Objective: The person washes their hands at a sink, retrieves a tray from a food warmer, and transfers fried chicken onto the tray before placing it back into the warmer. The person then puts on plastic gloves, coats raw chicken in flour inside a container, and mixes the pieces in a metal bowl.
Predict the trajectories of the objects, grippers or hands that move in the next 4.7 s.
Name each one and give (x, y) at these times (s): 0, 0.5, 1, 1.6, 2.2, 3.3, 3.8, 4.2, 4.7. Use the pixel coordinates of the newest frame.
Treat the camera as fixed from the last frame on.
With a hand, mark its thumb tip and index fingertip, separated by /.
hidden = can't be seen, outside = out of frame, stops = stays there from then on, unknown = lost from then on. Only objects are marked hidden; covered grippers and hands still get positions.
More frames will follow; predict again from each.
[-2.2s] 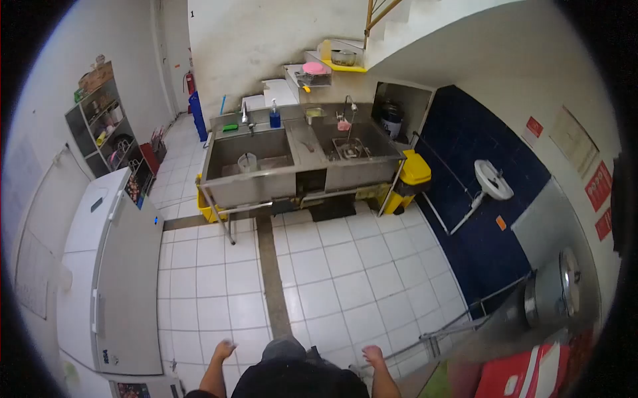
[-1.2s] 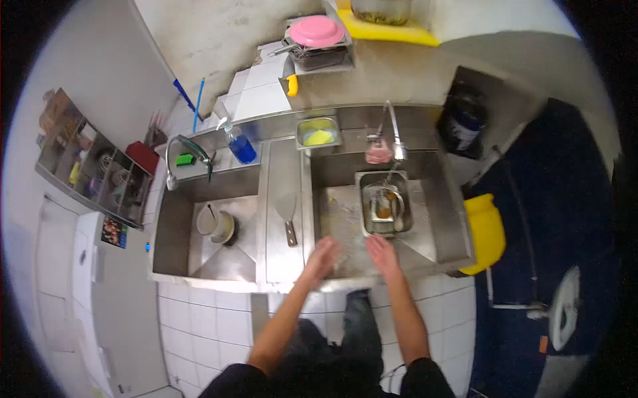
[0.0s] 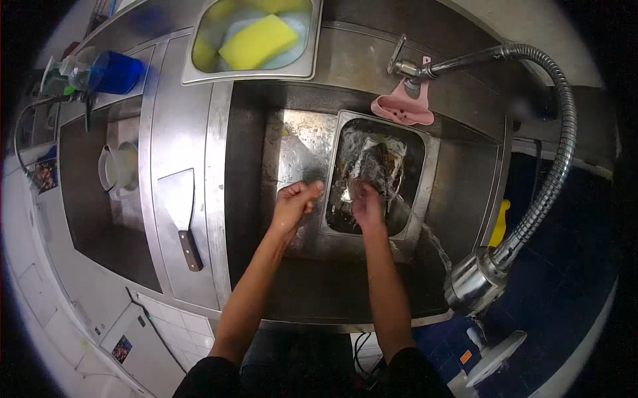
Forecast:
left hand: (317, 189)/(320, 190) (320, 193)/(336, 185) (281, 176)/(320, 167) (302, 183)/(314, 177) (281, 189)/(295, 217) (317, 229)/(304, 198) (319, 231)/(317, 199) (323, 226)/(318, 203) (298, 208)/(313, 202)
right hand: (367, 181)/(366, 175) (342, 167)/(345, 148) (294, 212)/(296, 187) (368, 185)/(363, 184) (361, 206)/(354, 211) (362, 210)/(360, 213) (329, 229)/(329, 237) (350, 209)/(351, 215) (356, 193)/(357, 190)

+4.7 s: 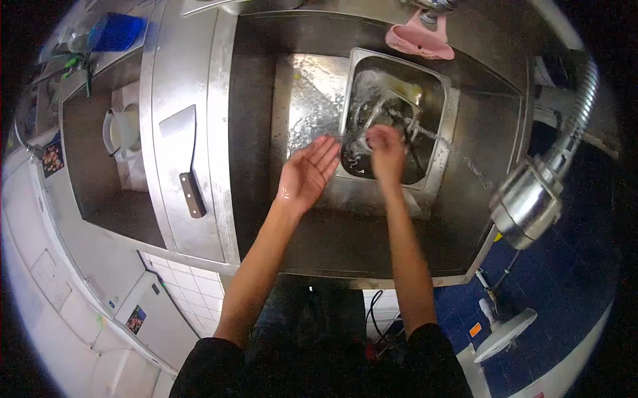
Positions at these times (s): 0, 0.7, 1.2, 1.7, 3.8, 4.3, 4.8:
left hand: (309, 143)/(325, 139) (299, 156)/(335, 164) (294, 171)/(304, 174) unknown
right hand: (373, 132)/(373, 129) (363, 104)/(360, 95) (302, 208)/(288, 185) unknown

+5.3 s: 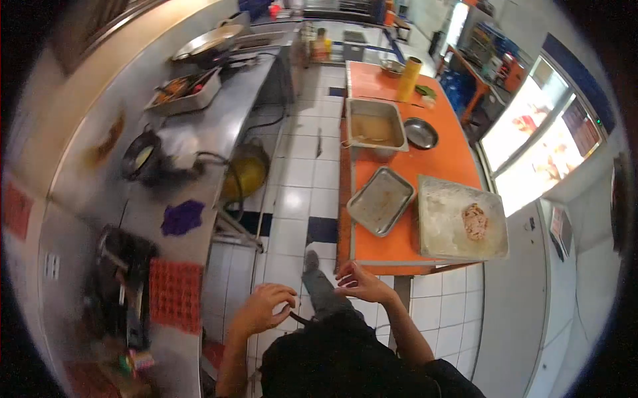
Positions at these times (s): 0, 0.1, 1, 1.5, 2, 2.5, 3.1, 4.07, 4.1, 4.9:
left hand: (295, 317)/(292, 300) (295, 272)/(290, 252) (338, 167)/(344, 167) (460, 223)/(458, 221) (462, 240)/(461, 238) (469, 221)/(469, 217) (482, 231)/(482, 228) (500, 241)/(498, 241) (501, 242)/(499, 242) (507, 245)/(504, 242)
right hand: (339, 284)/(339, 279) (332, 249)/(335, 244) (441, 225)/(443, 233) (469, 235)/(473, 235) (462, 240)/(460, 234) (459, 225)/(462, 223) (488, 225)/(483, 220) (496, 220)/(489, 219) (496, 221)/(490, 219) (501, 204)/(494, 198)

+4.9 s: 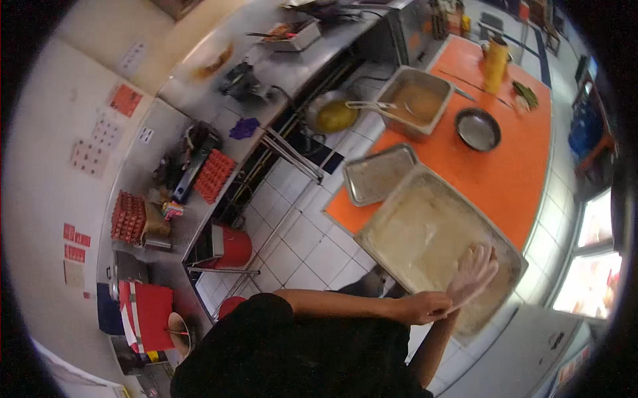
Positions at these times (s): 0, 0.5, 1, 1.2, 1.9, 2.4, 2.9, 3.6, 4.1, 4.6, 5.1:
left hand: (442, 318)/(443, 311) (308, 248)/(306, 246) (253, 223)/(255, 223) (270, 129)/(276, 118) outside outside (388, 14)/(390, 15) (309, 14)/(309, 17) (275, 20)/(275, 22) (339, 11)/(341, 12) outside
right hand: (483, 261)/(487, 248) (452, 239)/(456, 227) (327, 135)/(343, 122) (322, 111)/(329, 102) (370, 26)/(378, 28) (390, 11)/(396, 15) (411, 11)/(418, 17) outside/(413, 2) (386, 0)/(387, 4) (361, 1)/(364, 4) (431, 2)/(433, 6)

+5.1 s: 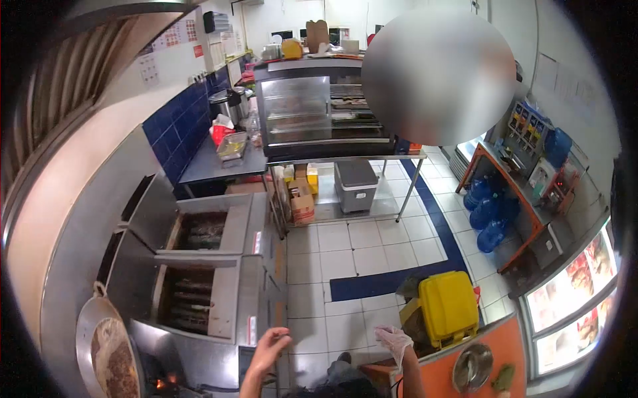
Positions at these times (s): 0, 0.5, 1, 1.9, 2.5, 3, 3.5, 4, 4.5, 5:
inner sliding glass door: (296, 109) (296, 109) (300, 101) (339, 91) (339, 91) hidden hidden hidden hidden hidden
outer sliding glass door: hidden hidden hidden (294, 98) (301, 98) (340, 97) (345, 106) (350, 102) (351, 95) (351, 95)
left hand: (289, 341)/(286, 332) (266, 164)/(260, 165) (337, 104)/(326, 101) (276, 105)/(268, 102) (292, 103)/(283, 101) (326, 101)/(311, 101) (334, 103)/(319, 104) (338, 117)/(328, 112) (308, 144)/(302, 147) (279, 110)/(279, 114)
right hand: (377, 331)/(376, 328) (391, 230)/(389, 231) (401, 200)/(400, 205) (384, 151)/(382, 157) (370, 155)/(370, 159) (364, 157)/(364, 162) (357, 127)/(356, 125) (306, 102)/(309, 105) (310, 110)/(312, 109) (322, 114)/(325, 111)

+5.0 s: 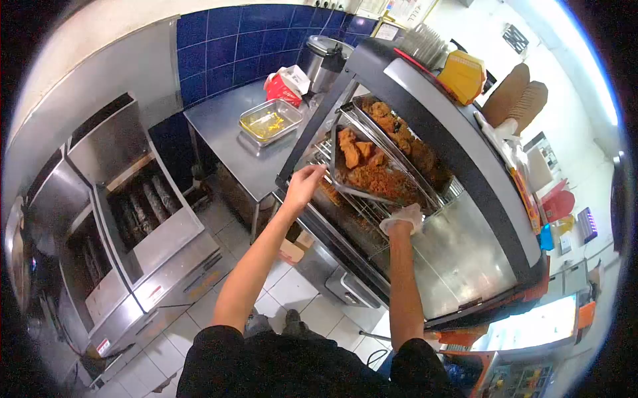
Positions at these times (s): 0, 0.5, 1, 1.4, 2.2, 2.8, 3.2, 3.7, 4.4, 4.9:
metal tray with fried chicken and crumbs: (374, 167) (368, 174) (359, 192) (305, 251) (218, 361) (207, 346) (172, 337) (139, 337) stops
long-handled strainer with fried chicken: hidden hidden hidden hidden (58, 182) (58, 182) (58, 182) (58, 182) (55, 187) (55, 207)
left hand: (325, 169)/(323, 171) (326, 182)/(326, 184) (348, 231)/(341, 233) (287, 324)/(279, 326) outside outside outside/(173, 397) unknown
right hand: (397, 217)/(406, 216) (393, 225)/(401, 220) (393, 227)/(396, 223) (347, 284)/(351, 269) (268, 344)/(249, 332) (269, 352)/(254, 318) (216, 384)/(220, 379) (186, 394)/(186, 389) outside (82, 377)/(73, 364)

